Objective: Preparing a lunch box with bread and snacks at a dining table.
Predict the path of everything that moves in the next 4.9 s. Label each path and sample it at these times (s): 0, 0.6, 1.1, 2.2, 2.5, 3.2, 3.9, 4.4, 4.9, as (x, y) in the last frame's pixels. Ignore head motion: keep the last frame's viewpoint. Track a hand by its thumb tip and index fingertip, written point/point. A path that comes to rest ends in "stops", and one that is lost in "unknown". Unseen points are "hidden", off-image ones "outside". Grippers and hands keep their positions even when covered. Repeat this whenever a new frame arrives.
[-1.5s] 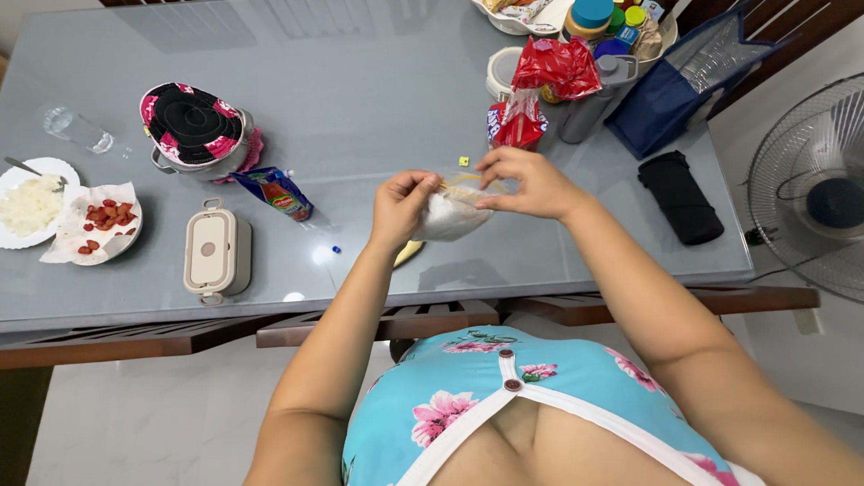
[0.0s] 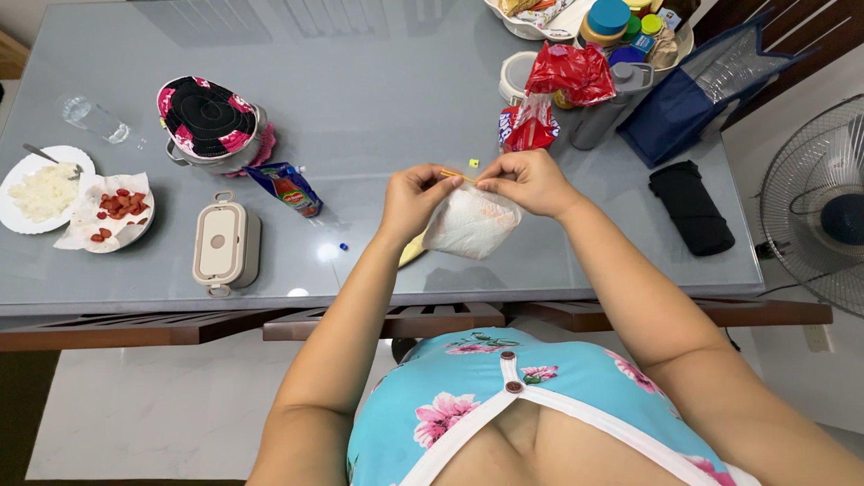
zip bag with napkin-wrapped sandwich: (470, 220) (469, 216) (474, 210) (463, 200) (458, 194) (452, 191) (452, 205) stops
left hand: (457, 180)/(457, 180) (468, 186)/(461, 174) (462, 178)/(459, 178) (447, 171)/(445, 173) (429, 161)/(434, 160) (413, 163)/(419, 163) (429, 180)/(430, 182) (425, 183)/(427, 185) (417, 180)/(422, 181)
right hand: (483, 187)/(480, 183) (478, 186)/(481, 180) (489, 183)/(489, 164) (499, 186)/(501, 181) (501, 183)/(498, 172) (497, 161)/(501, 150) (480, 179)/(483, 171) (477, 186)/(485, 187) (488, 187)/(488, 178)

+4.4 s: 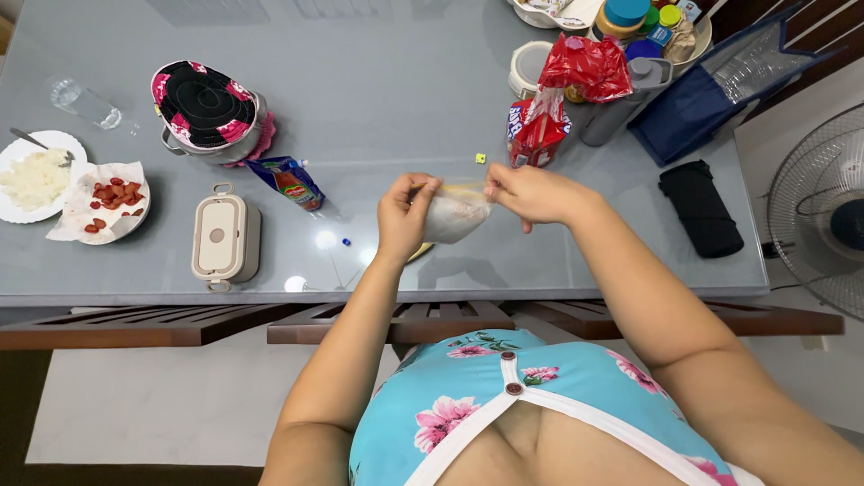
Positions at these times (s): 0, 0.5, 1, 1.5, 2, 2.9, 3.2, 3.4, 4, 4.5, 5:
zip bag with napkin-wrapped sandwich: (455, 212) (455, 206) (454, 207) (454, 198) (493, 193) (498, 195) (496, 185) (499, 185) (504, 192) (498, 197) (472, 208)
left hand: (434, 183)/(436, 186) (426, 180)/(431, 181) (415, 171)/(421, 173) (407, 171)/(415, 172) (475, 172)/(468, 147) (483, 170)/(476, 152) (483, 166)/(479, 149) (488, 173)/(479, 156) (494, 172)/(494, 154) (477, 181)/(483, 169) (455, 189)/(452, 172)
right hand: (488, 189)/(497, 189) (499, 189)/(499, 178) (511, 179)/(509, 173) (509, 171)/(512, 152) (503, 152)/(519, 130) (512, 146)/(535, 122) (515, 144)/(540, 127) (517, 149)/(542, 135) (524, 148)/(552, 133) (512, 152)/(539, 138) (478, 167)/(503, 153)

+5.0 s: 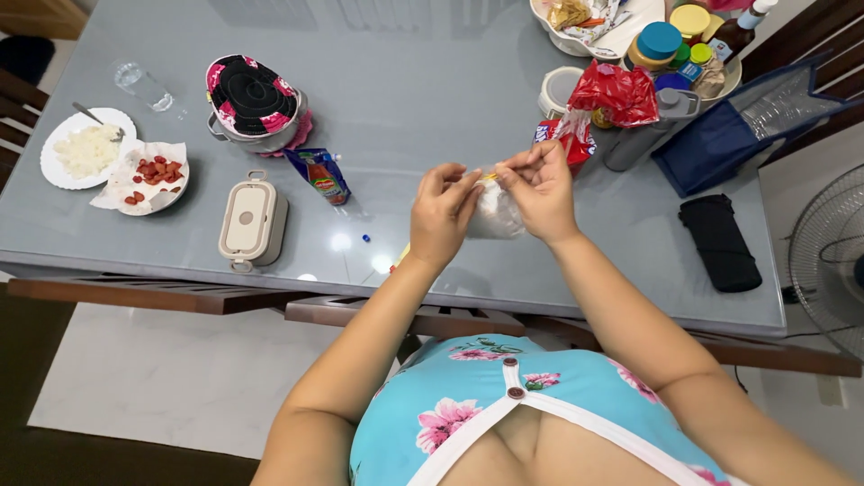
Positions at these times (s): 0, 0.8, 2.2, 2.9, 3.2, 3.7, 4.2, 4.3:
zip bag with napkin-wrapped sandwich: (494, 209) (487, 217) (425, 216) (380, 204) (392, 202) (436, 201) (483, 227) (485, 229)
left hand: (480, 189)/(479, 172) (479, 205)/(471, 192) (420, 190)/(414, 154) (374, 182)/(373, 177) (365, 179)/(363, 178) (409, 164)/(408, 169) (485, 178)/(479, 173) (486, 180)/(480, 175)
right hand: (503, 171)/(529, 160) (498, 181)/(520, 171) (439, 180)/(436, 179) (409, 174)/(406, 173) (437, 166)/(433, 164) (502, 164)/(499, 163) (499, 189)/(496, 180) (499, 192)/(497, 182)

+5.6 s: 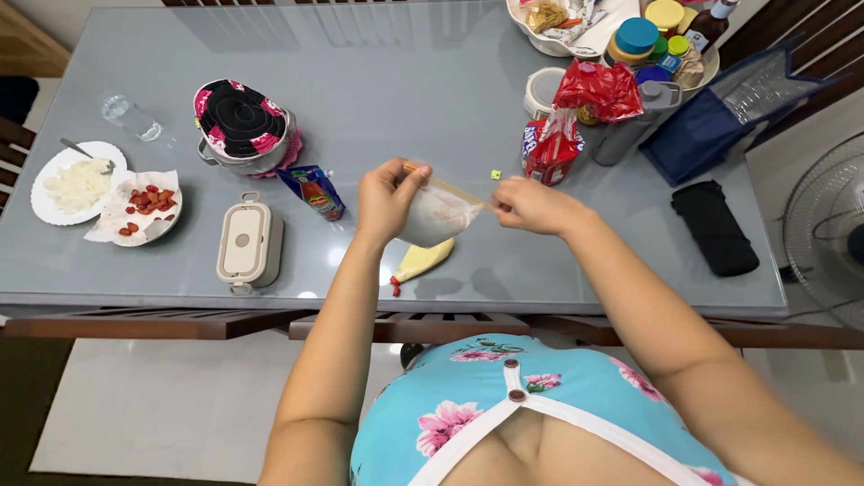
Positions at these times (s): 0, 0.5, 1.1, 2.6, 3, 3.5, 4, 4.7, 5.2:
zip bag with napkin-wrapped sandwich: (439, 213) (462, 225) (465, 218) (515, 229) stops
mayonnaise squeeze bottle with red cap: (423, 258) (423, 258) (423, 258) (416, 261) (418, 257) (416, 230) (417, 198) (661, 200) (763, 190)
left hand: (426, 168)/(422, 178) (460, 187)/(457, 189) (447, 177)/(446, 187) (372, 237)/(362, 231) (351, 256)/(349, 250) (376, 257)/(378, 250) (410, 174)/(411, 186) (668, 167)/(664, 165) (734, 222)/(746, 216)
right hand: (497, 213)/(499, 206) (464, 203)/(468, 195) (509, 211)/(513, 207) (440, 274)/(411, 247) (431, 274)/(411, 251) (404, 234)/(418, 207) (404, 211)/(421, 185) (650, 173)/(667, 172) (814, 127)/(813, 134)

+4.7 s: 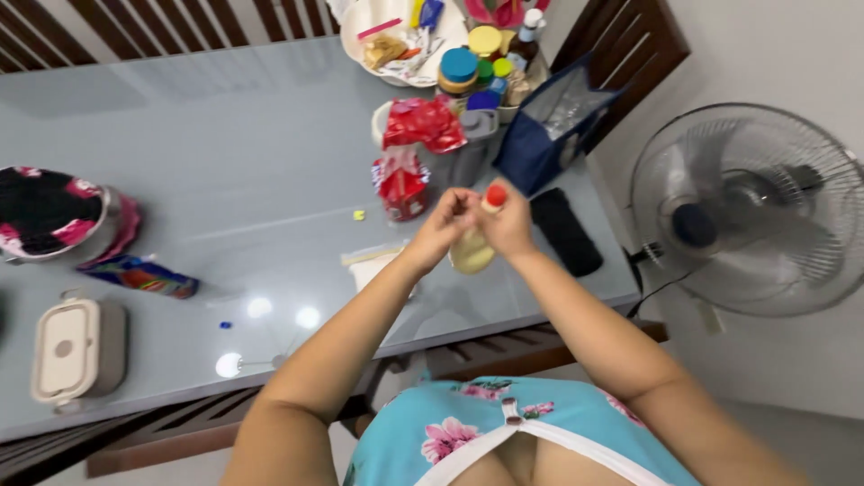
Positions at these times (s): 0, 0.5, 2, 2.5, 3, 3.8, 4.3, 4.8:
mayonnaise squeeze bottle with red cap: (477, 238) (563, 213) (579, 58) (550, 64) (540, 63) stops
gray water bottle: (466, 149) (466, 149) (466, 149) (466, 149) (466, 149) (482, 139) (491, 163) (519, 159)
black bottle sleeve: (566, 232) (566, 232) (566, 232) (566, 232) (566, 232) (555, 234) (553, 238) (540, 234)
left hand: (471, 208)/(473, 204) (546, 245)/(560, 234) (582, 66)/(563, 63) (550, 67)/(540, 65) (550, 70)/(543, 65) (470, 137)/(459, 115) (500, 178)/(477, 138) (525, 171)/(486, 128)
right hand: (466, 211)/(482, 207) (577, 157)/(579, 161) (558, 105)/(555, 58) (577, 123)/(574, 119) (590, 102)/(582, 89) (528, 225)/(551, 182) (523, 221)/(528, 192) (525, 220)/(538, 211)

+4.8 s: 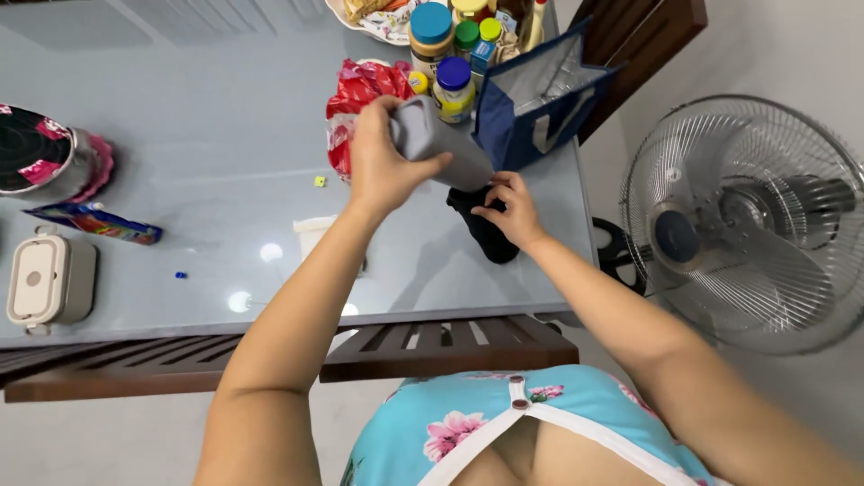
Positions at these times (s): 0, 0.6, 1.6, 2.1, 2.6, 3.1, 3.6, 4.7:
gray water bottle: (440, 144) (489, 193) (521, 194) (528, 207) (517, 235) (471, 200) hidden (516, 220)
black bottle sleeve: (485, 227) (498, 245) (502, 246) (494, 244) (497, 261) (463, 226) (432, 200) (432, 200)
left hand: (445, 159)/(399, 105) (494, 196)/(463, 140) (531, 194)/(506, 129) (540, 220)/(527, 162) (520, 265)/(523, 207) (471, 224)/(469, 171) (514, 208)/(522, 147) outside
right hand: (476, 208)/(492, 200) (486, 255)/(521, 187) (494, 255)/(529, 196) (483, 239)/(523, 188) (491, 259)/(537, 193) (480, 229)/(493, 175) (563, 220)/(541, 223) outside

